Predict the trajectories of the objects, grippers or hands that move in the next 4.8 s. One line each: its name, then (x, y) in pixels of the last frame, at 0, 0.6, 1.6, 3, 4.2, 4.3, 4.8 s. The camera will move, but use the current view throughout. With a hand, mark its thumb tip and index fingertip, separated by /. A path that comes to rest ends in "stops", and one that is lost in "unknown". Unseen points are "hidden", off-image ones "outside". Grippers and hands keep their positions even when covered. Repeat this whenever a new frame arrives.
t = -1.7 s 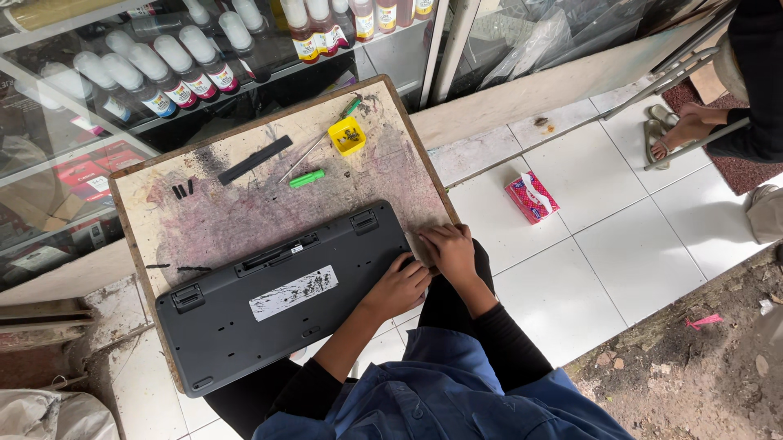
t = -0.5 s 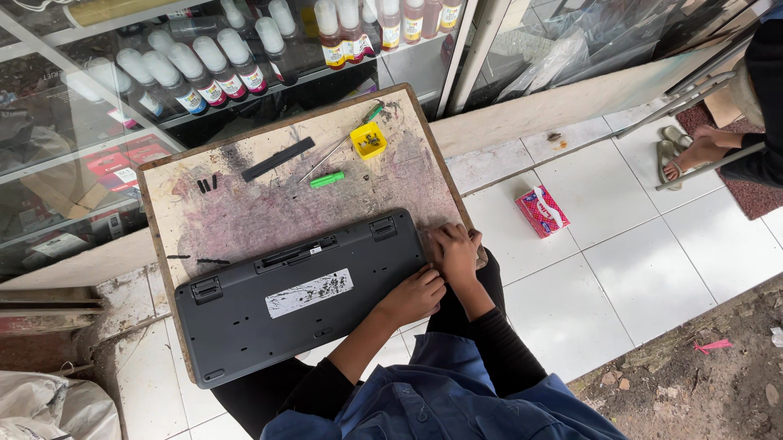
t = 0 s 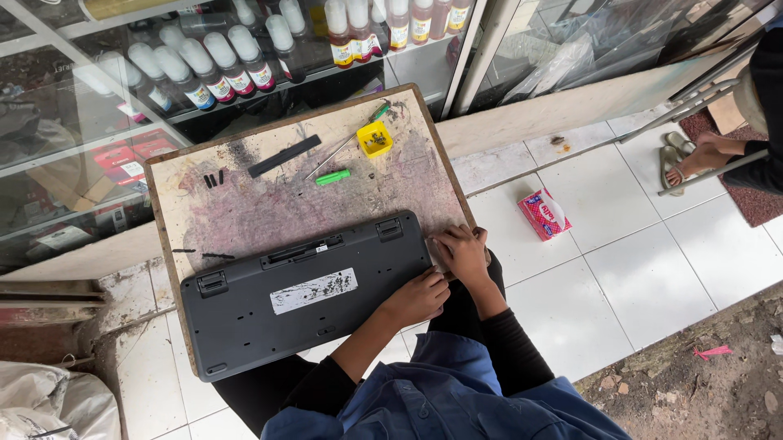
black keyboard: (311, 295) (310, 295) (307, 292) (295, 292) (296, 283) (298, 282) (299, 288)
small thin metal screwdriver: (433, 254) (425, 227) (419, 220) (399, 213) (409, 215) (409, 215) (394, 201)
left hand: (447, 304)/(444, 291) (443, 300)/(445, 287) (439, 292)/(444, 268) (423, 302)/(422, 280) stops
right hand: (439, 239)/(433, 237) (432, 228)/(428, 226) (424, 220)/(425, 215) (415, 226)/(400, 207) (364, 318)/(325, 292) (350, 312)/(328, 293) (413, 204)/(400, 186)

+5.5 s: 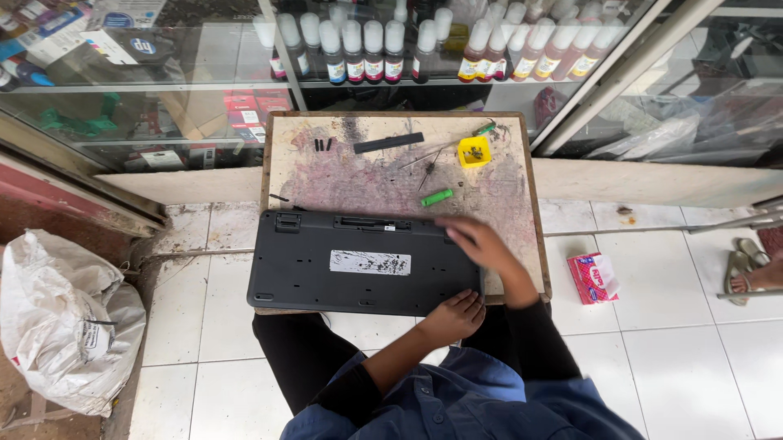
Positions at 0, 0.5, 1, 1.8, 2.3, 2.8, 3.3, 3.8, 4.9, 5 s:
bright green plastic tool: (437, 197) (445, 215) stops
left hand: (481, 314)/(487, 307) (482, 324)/(494, 314) (478, 322)/(497, 318) (421, 321)/(424, 303) (408, 327)/(416, 313) (408, 336)/(419, 323) (415, 336)/(428, 319) (413, 332)/(429, 314) (373, 325)/(397, 311) (371, 325)/(397, 311)
right hand: (450, 230)/(435, 220) (461, 302)/(449, 280) (448, 307)/(429, 285) (451, 308)/(435, 297) (453, 307)/(436, 296) (453, 307)/(434, 296) (452, 307)/(435, 295) (450, 305)/(434, 295) stops

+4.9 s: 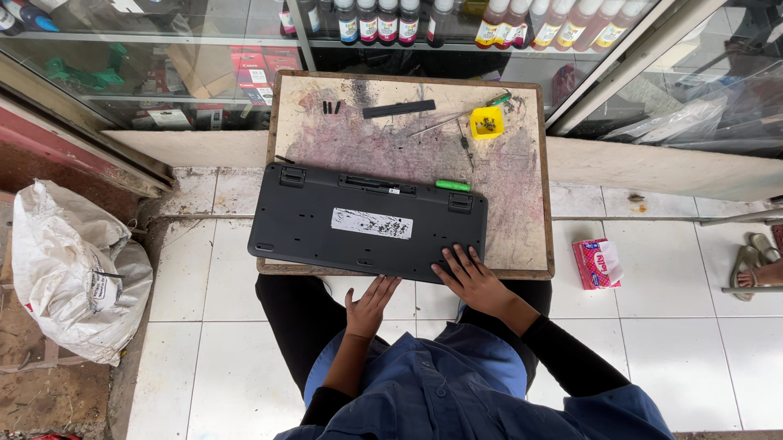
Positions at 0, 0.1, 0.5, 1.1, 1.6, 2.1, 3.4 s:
left hand: (375, 292)/(400, 280) (374, 292)/(400, 280) (382, 294)/(403, 276) (388, 295)/(406, 275) (392, 294)/(404, 281) (385, 295)/(400, 276) (415, 291)/(410, 268)
right hand: (449, 278)/(432, 267) (450, 278)/(433, 267) (406, 290)/(398, 260) (409, 277)/(383, 262) (406, 277)/(386, 269) (404, 278)/(388, 270) (436, 227)/(416, 220)

